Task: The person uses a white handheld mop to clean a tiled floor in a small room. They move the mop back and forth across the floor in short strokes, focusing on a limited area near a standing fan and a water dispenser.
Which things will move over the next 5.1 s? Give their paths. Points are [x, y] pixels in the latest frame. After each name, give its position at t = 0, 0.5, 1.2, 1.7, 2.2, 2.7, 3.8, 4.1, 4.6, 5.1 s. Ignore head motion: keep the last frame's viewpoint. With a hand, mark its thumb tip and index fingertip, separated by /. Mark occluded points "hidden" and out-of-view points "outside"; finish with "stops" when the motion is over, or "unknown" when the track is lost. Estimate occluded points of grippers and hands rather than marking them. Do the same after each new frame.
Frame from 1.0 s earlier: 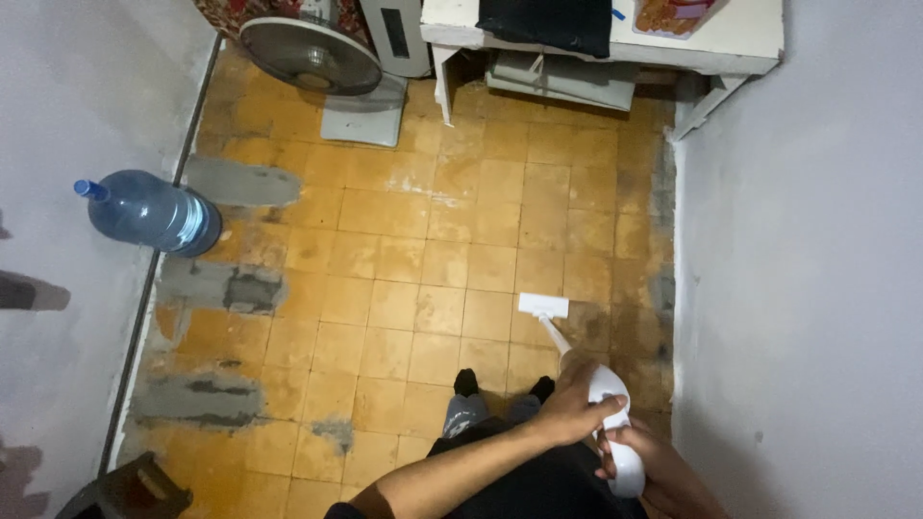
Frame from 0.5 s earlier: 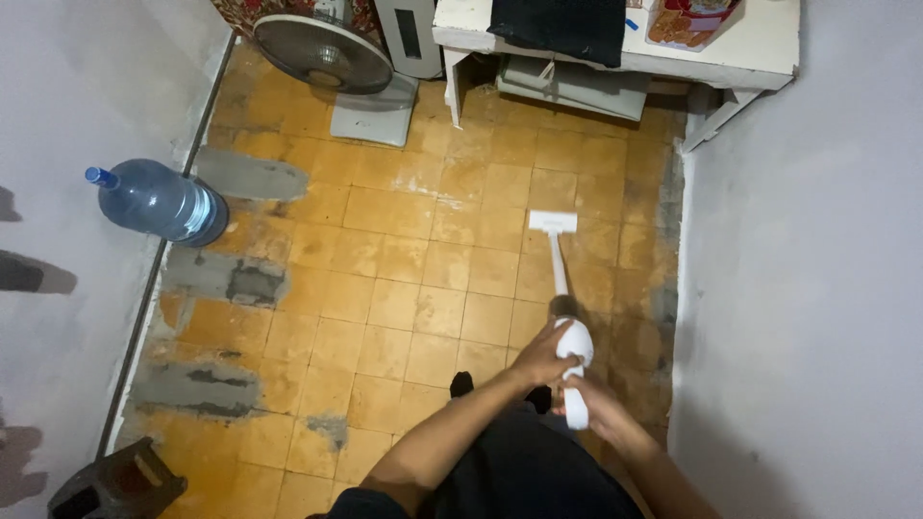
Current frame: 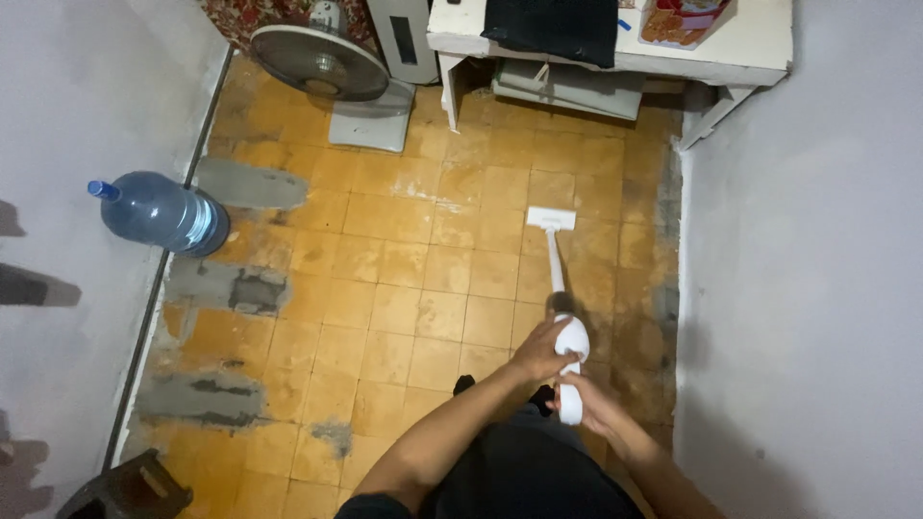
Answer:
white handheld vacuum-style mop: [561, 306] [574, 383] [575, 328] [561, 281] [546, 354] [524, 498] [458, 284] [458, 295] [446, 386] [447, 366]
left hand: [582, 355]/[571, 317] [605, 409]/[591, 374] [596, 366]/[589, 332] [580, 326]/[567, 292] [569, 407]/[563, 368] outside/[569, 509] [462, 327]/[466, 296] [468, 336]/[473, 304] [465, 407]/[468, 379] [464, 394]/[466, 364]
right hand: [558, 376]/[555, 378] [594, 442]/[583, 445] [583, 400]/[575, 391] [554, 350]/[558, 343] [549, 424]/[541, 432] outside [437, 349]/[444, 345] [443, 360]/[449, 356] [448, 447]/[442, 443] [450, 430]/[448, 432]

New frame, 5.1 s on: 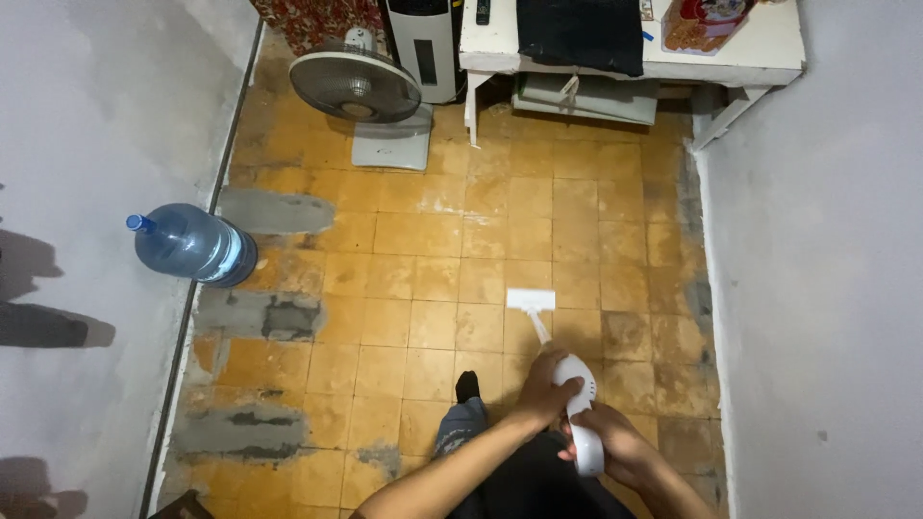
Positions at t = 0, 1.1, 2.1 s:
white handheld vacuum-style mop: [554, 356] [538, 308] [542, 329]
left hand: [577, 381]/[568, 354] [548, 344]/[554, 323] [561, 370]/[560, 341]
right hand: [572, 416]/[568, 419] [532, 376]/[532, 385] [537, 406]/[532, 409]

